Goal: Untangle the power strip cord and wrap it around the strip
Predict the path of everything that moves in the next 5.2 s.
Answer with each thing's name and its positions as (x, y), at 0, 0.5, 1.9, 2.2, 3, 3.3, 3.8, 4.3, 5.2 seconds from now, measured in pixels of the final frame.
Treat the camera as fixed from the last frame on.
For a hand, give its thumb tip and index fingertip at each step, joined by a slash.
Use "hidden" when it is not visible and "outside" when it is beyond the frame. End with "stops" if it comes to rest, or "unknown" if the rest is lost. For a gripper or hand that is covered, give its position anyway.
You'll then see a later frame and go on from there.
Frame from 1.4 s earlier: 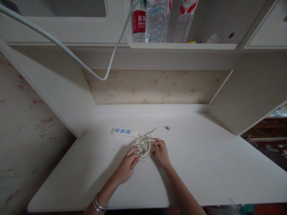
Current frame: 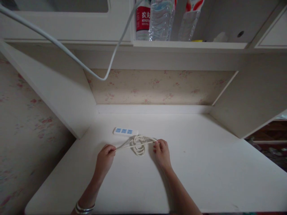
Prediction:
left hand: (113, 151)/(116, 152) (147, 150)/(150, 149) (103, 144)/(106, 144) (107, 143)/(106, 140) (129, 141)/(131, 143) (129, 141)/(131, 144) (128, 141)/(129, 145) (136, 144)/(136, 147) (126, 140)/(128, 145)
right hand: (157, 142)/(155, 143) (155, 145)/(152, 144) (160, 147)/(158, 153) (151, 142)/(152, 137) (149, 147)/(147, 144) (145, 148)/(142, 148) (147, 151)/(146, 159) (145, 147)/(138, 158) (170, 200)/(163, 200)

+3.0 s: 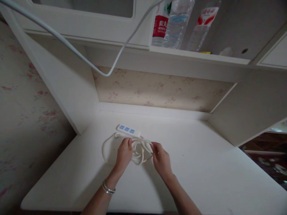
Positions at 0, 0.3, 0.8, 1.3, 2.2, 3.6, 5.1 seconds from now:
left hand: (131, 140)/(133, 142) (131, 141)/(133, 143) (130, 141)/(131, 144) (138, 144)/(138, 147) (129, 140)/(129, 144) (123, 137)/(123, 141) (136, 151)/(137, 153)
right hand: (151, 148)/(149, 145) (148, 148)/(145, 148) (151, 151)/(149, 159) (149, 147)/(141, 157) (172, 199)/(165, 199) (186, 139)/(182, 143) unknown

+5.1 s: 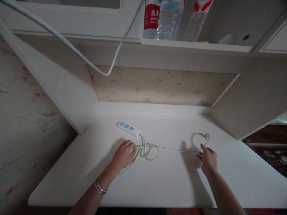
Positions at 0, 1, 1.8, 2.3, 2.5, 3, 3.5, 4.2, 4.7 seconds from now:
white power strip with cord: (128, 128) (132, 130) (133, 131) (133, 131) (131, 130) (132, 132) stops
left hand: (135, 148)/(137, 150) (122, 139)/(123, 140) (115, 142)/(113, 141) (119, 165)/(123, 158) (119, 181)/(127, 171) (139, 174)/(141, 173) (142, 165)/(143, 159) (121, 152)/(125, 148) (114, 159)/(120, 149)

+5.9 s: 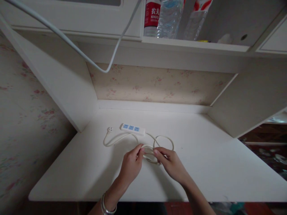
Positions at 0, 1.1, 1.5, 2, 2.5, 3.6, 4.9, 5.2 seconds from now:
left hand: (144, 150)/(147, 149) (129, 142)/(131, 142) (134, 145)/(134, 146) stops
right hand: (155, 153)/(152, 156) (178, 164)/(184, 175) (159, 154)/(161, 163) (136, 148)/(132, 151) (145, 151)/(138, 147) (165, 129)/(157, 133) (200, 127)/(199, 129) (190, 134)/(191, 136)

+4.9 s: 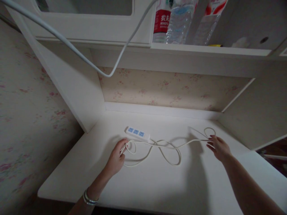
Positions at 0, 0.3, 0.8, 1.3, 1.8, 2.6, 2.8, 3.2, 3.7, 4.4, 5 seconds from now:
left hand: (123, 157)/(128, 142) (124, 156)/(124, 143) (128, 158)/(128, 144) (138, 157)/(138, 153) (144, 157)/(142, 152) (135, 169)/(133, 190) (142, 185)/(140, 192) (157, 163)/(155, 174) (125, 183)/(129, 186) (160, 161)/(161, 153) (114, 128)/(116, 132)
right hand: (211, 135)/(210, 137) (199, 142)/(200, 145) (165, 150)/(163, 143) (140, 149)/(137, 145) (154, 149)/(154, 145) (166, 150)/(166, 146) (163, 152)/(159, 147) (158, 154)/(153, 149) (179, 151)/(175, 148) (165, 150)/(160, 150) (184, 149)/(180, 150)

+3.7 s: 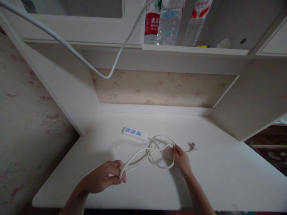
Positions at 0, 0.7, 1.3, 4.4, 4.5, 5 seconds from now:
white power strip with cord: (135, 133) (135, 133) (136, 133) (113, 144) (116, 146) (115, 144)
left hand: (124, 181)/(128, 185) (157, 157)/(158, 150) (111, 128)/(113, 132) (116, 148)/(111, 141) (119, 151)/(115, 142) (116, 150)/(114, 138)
right hand: (175, 147)/(172, 144) (161, 147)/(157, 147) (180, 145)/(176, 146) (192, 132)/(193, 132) (176, 130)/(176, 124) (121, 148)/(119, 142)

